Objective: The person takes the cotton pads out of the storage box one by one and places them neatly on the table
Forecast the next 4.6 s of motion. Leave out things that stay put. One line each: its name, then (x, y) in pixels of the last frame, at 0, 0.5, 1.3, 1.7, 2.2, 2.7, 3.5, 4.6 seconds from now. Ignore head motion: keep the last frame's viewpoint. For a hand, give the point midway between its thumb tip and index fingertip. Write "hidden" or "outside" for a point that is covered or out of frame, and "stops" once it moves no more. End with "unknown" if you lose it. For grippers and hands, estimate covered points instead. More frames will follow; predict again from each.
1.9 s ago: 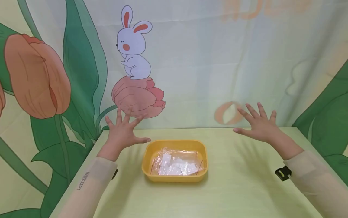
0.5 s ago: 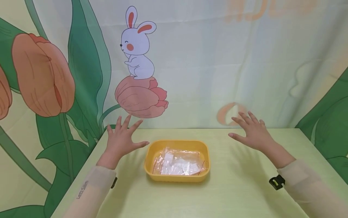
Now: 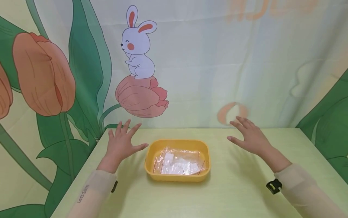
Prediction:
left hand: (143, 131) (142, 133) (143, 139) (144, 142) (145, 142) (146, 144) stops
right hand: (220, 128) (218, 131) (213, 135) (209, 138) (205, 139) (202, 140) (198, 136) (190, 127)

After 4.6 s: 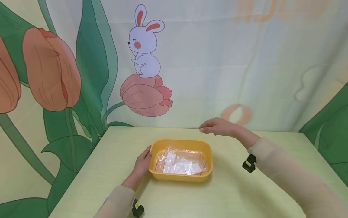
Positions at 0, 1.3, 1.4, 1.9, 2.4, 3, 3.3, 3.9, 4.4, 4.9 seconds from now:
right hand: (193, 128) (180, 137) (179, 137) (175, 139) (171, 142) (170, 149) (169, 150) (174, 151) (172, 153) (173, 155)

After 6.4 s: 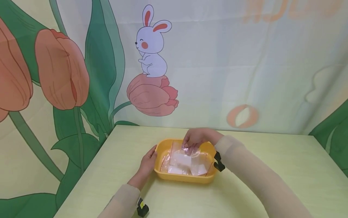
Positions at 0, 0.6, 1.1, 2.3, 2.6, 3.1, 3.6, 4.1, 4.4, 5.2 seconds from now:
clear zip bag with white cotton pad: (186, 158) (191, 153) (194, 153) (217, 151) (224, 151) (238, 151) (246, 155) (249, 158) (250, 161) (252, 164)
right hand: (179, 144) (185, 139) (189, 139) (211, 141) (219, 141) (232, 143) (240, 147) (242, 150) (242, 153) (244, 155)

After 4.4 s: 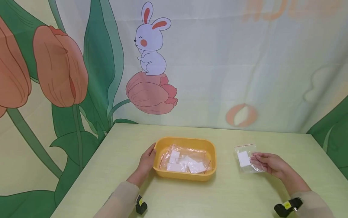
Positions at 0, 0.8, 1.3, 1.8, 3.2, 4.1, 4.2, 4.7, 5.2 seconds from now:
right hand: (241, 151) (243, 153) (245, 157) (245, 158) (247, 148) (244, 138) (242, 138) (236, 133) (227, 129)

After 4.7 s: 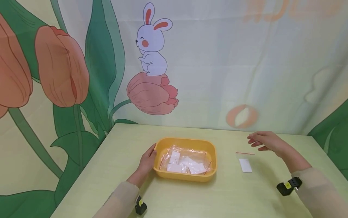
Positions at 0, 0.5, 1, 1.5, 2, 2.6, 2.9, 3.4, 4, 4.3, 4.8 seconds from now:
right hand: (236, 134) (228, 130) (218, 125) (205, 122) (194, 125) (186, 130) (183, 132) (179, 135) (176, 140) (175, 144) (173, 148)

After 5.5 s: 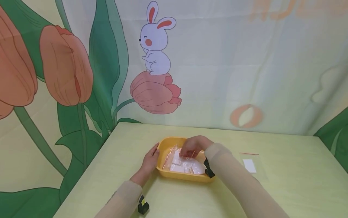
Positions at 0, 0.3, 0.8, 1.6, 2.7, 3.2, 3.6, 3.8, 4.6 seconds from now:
clear zip bag with white cotton pad: (179, 165) (179, 165) (179, 164) (179, 157) (183, 147) (191, 139) (200, 137) (206, 138) (226, 143)
right hand: (177, 151) (177, 153) (176, 152) (177, 145) (182, 135) (190, 130) (198, 129) (204, 129) (222, 137)

